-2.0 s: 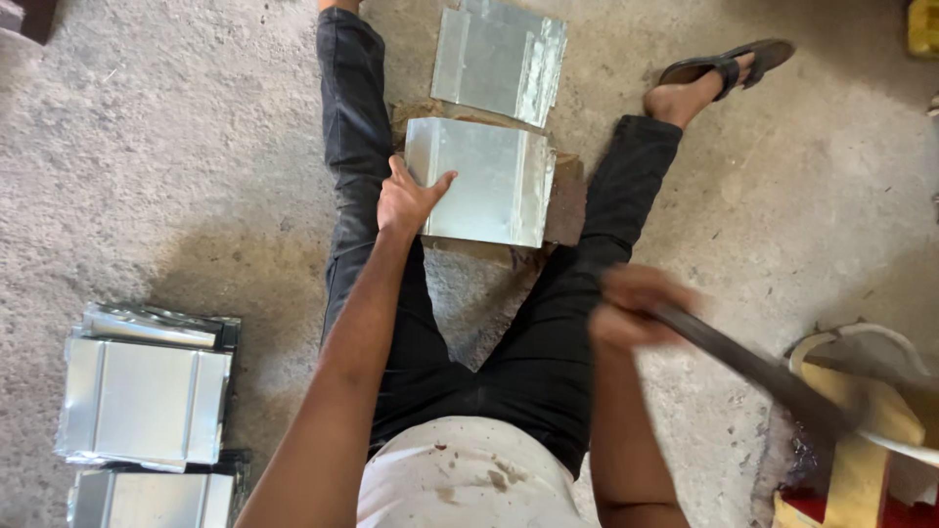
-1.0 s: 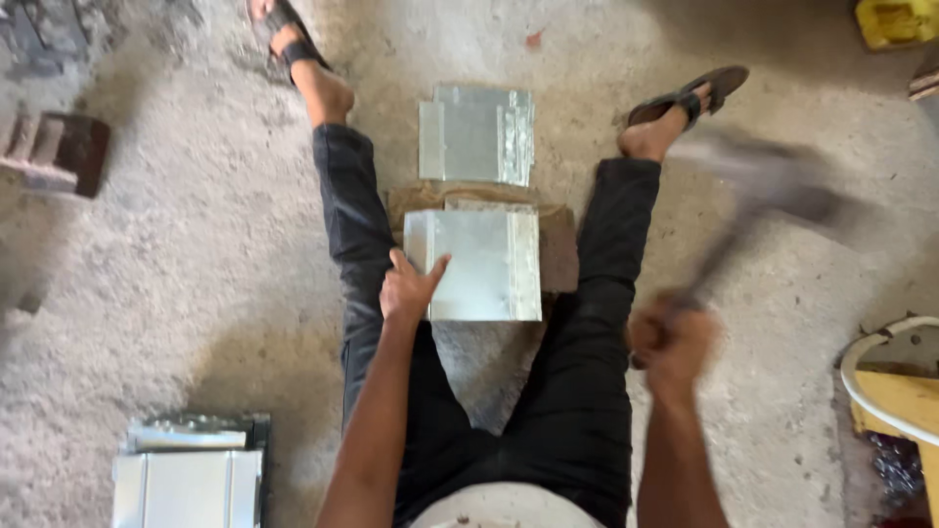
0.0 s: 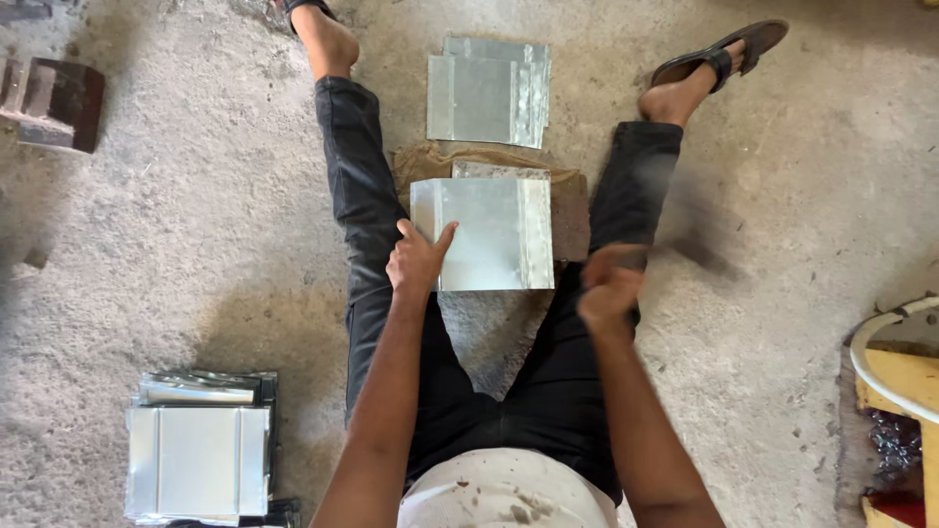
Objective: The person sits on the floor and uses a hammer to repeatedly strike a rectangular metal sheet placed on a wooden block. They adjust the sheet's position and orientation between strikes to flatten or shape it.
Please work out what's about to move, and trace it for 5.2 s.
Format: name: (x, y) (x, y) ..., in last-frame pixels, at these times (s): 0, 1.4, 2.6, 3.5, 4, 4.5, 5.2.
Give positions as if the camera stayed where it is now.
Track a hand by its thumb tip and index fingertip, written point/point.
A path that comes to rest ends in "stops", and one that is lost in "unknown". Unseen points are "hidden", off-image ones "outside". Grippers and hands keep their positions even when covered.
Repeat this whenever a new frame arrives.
ball-peen hammer: (656, 246) (558, 212) (638, 213) (698, 217) (604, 231) (578, 256) (616, 269)
rectangular metal sheet: (481, 235) (476, 221) (470, 209) (468, 204) (469, 206) (468, 203) (465, 211)
left hand: (457, 228)/(409, 236) (445, 208)/(408, 225) (436, 199)/(403, 217) stops
right hand: (621, 275)/(613, 270) (574, 244)/(572, 265) (599, 253)/(585, 261) (651, 294)/(617, 296) (605, 298)/(597, 309) (586, 298)/(582, 311) (620, 327)/(598, 339)

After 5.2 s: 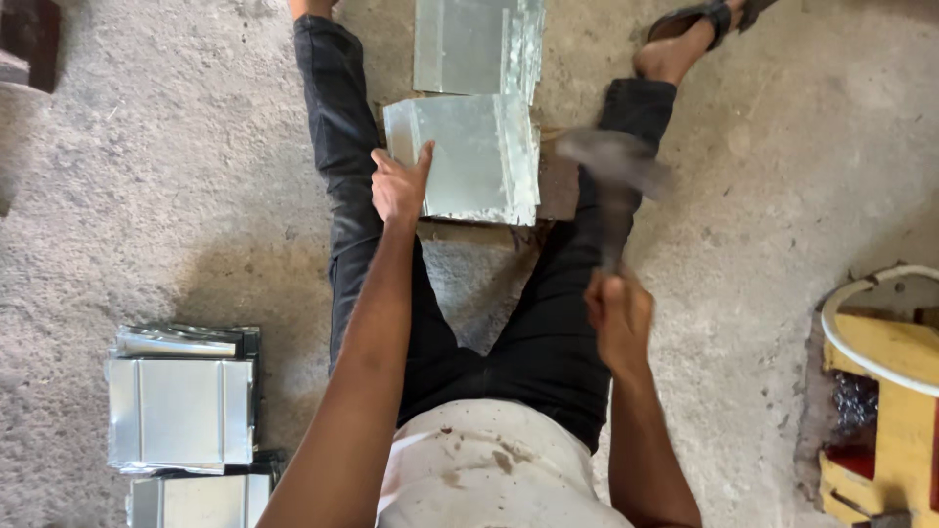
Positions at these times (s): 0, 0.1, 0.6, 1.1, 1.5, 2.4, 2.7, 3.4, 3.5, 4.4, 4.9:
ball-peen hammer: (616, 220) (683, 240) (576, 244) (692, 220) (583, 161) (581, 214) (583, 212) (585, 217) (587, 212) (552, 234) (857, 315)
rectangular metal sheet: (459, 157) (464, 151) (460, 152) (464, 161) (464, 159) (444, 138) (488, 132) (459, 159) (459, 164) (479, 165) (478, 169)
left hand: (436, 142)/(390, 156) (436, 143)/(391, 157) (430, 137)/(386, 153) (434, 146)/(387, 154) (433, 147)/(382, 152) (439, 196)/(428, 195) (500, 202)/(486, 196) (440, 152)/(370, 115) (436, 167)/(376, 146) (455, 164)/(401, 157) (452, 168)/(398, 161)
right hand: (616, 280)/(592, 292) (633, 296)/(602, 293) (574, 270)/(564, 287) (644, 255)/(611, 258) (573, 213)/(562, 230) (575, 231)/(568, 253) (587, 229)/(571, 253) (582, 234)/(572, 235) (580, 235)/(574, 234) (554, 265)/(551, 280) (758, 276)/(739, 227)

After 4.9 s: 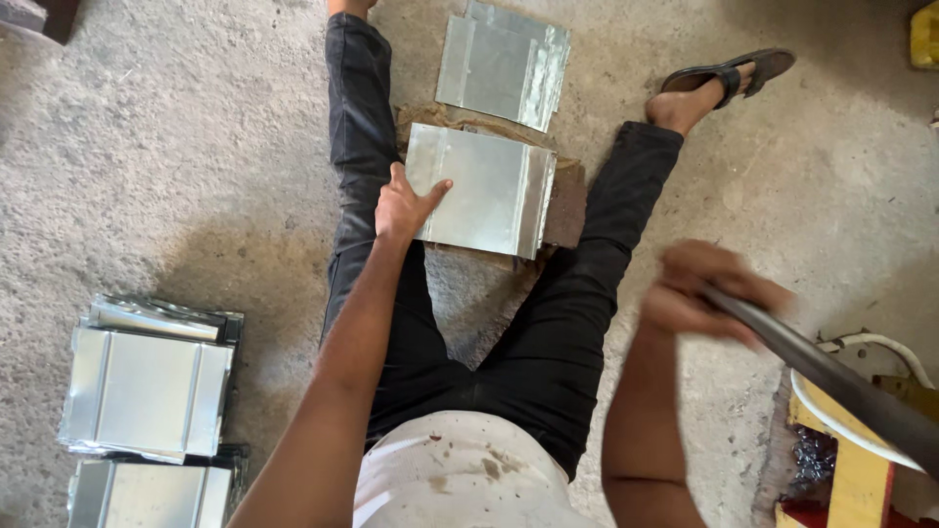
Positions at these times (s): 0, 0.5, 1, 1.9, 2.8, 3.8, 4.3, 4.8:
ball-peen hammer: (822, 370) (836, 196) (600, 165) (851, 261) (551, 223) (799, 192) (571, 216) (747, 349)
left hand: (451, 185)/(397, 171) (456, 187)/(395, 165) (455, 185)/(396, 166) (452, 181)/(400, 175) (451, 182)/(402, 180) (449, 180)/(407, 180) (445, 173)/(405, 181) (447, 162)/(404, 167)
right hand: (735, 324)/(720, 277) (745, 256)/(706, 247) (609, 220)/(588, 239) (753, 275)/(703, 246) (575, 258)/(568, 266) (723, 280)/(687, 286) (577, 267)/(568, 291) (647, 316)/(620, 301)

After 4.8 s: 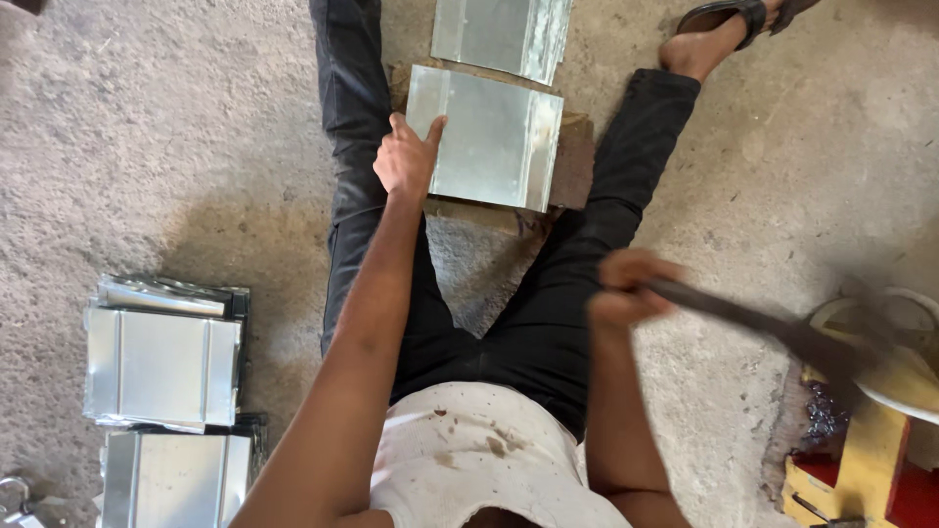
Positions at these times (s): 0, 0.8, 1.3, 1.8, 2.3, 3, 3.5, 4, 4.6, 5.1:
ball-peen hammer: (763, 326) (566, 205) (831, 376) (872, 325) (634, 186) (652, 186) (555, 237) (670, 334) (749, 413) (717, 245)
right hand: (657, 291)/(629, 273) (580, 253)/(576, 261) (704, 326)/(673, 296) (771, 337)/(732, 312) (630, 265)/(612, 286) (646, 280)/(627, 291) (568, 282)/(565, 290) (607, 330)/(595, 312) (642, 367)/(623, 336) (657, 335)/(630, 326)

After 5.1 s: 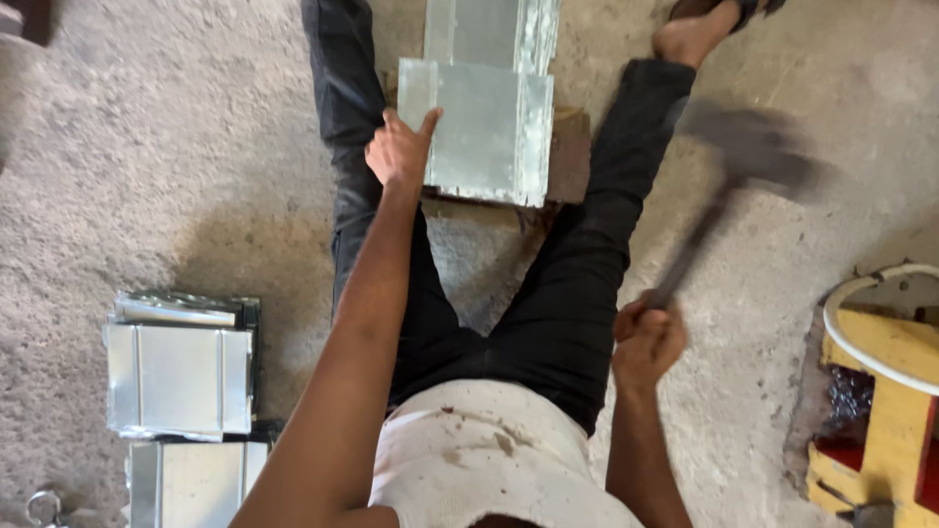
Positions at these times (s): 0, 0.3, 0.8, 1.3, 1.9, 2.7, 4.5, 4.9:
ball-peen hammer: (712, 220) (611, 236) (795, 286) (606, 160) (569, 187) (589, 205) hidden (546, 175)
rectangular metal sheet: (474, 131) (471, 128) (475, 149) (476, 154) (476, 158) (505, 11) (440, 35) (440, 35)
left hand: (440, 113)/(390, 125) (437, 112)/(390, 126) (440, 137)/(394, 146) (440, 138)/(396, 149) (438, 139)/(393, 146) outside unknown
right hand: (656, 314)/(631, 308) (585, 285)/(580, 282) (703, 312)/(678, 288) (607, 229)/(600, 243) (577, 235)/(566, 249) (569, 241)/(571, 261) (549, 194)/(586, 185) (529, 204)/(564, 177)

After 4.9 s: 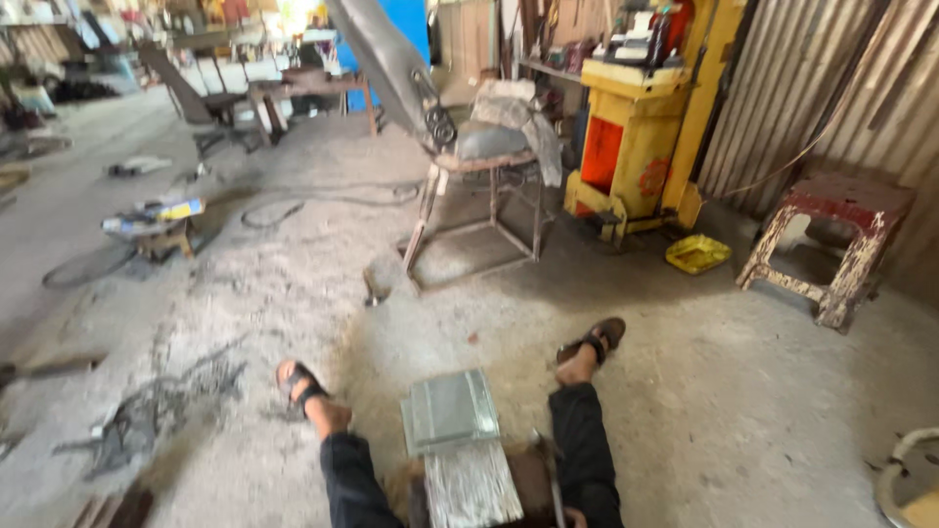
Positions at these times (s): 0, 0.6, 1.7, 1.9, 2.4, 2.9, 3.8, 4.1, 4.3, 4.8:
ball-peen hammer: (553, 481) (517, 512) (530, 498) (531, 501) (537, 508) (519, 508) (561, 505) (566, 516) stops
rectangular metal sheet: outside outside outside outside outside outside (279, 505) (413, 432) (448, 439) (460, 480)
left hand: (503, 525)/(482, 493) outside outside outside outside outside outside/(245, 518) (349, 428)/(357, 417) (387, 439)/(397, 420) (409, 478)/(400, 482)
right hand: (553, 511)/(568, 478) outside/(539, 502) (536, 521)/outside (537, 521)/outside (543, 525)/outside (524, 522)/(522, 526) outside outside outside outside

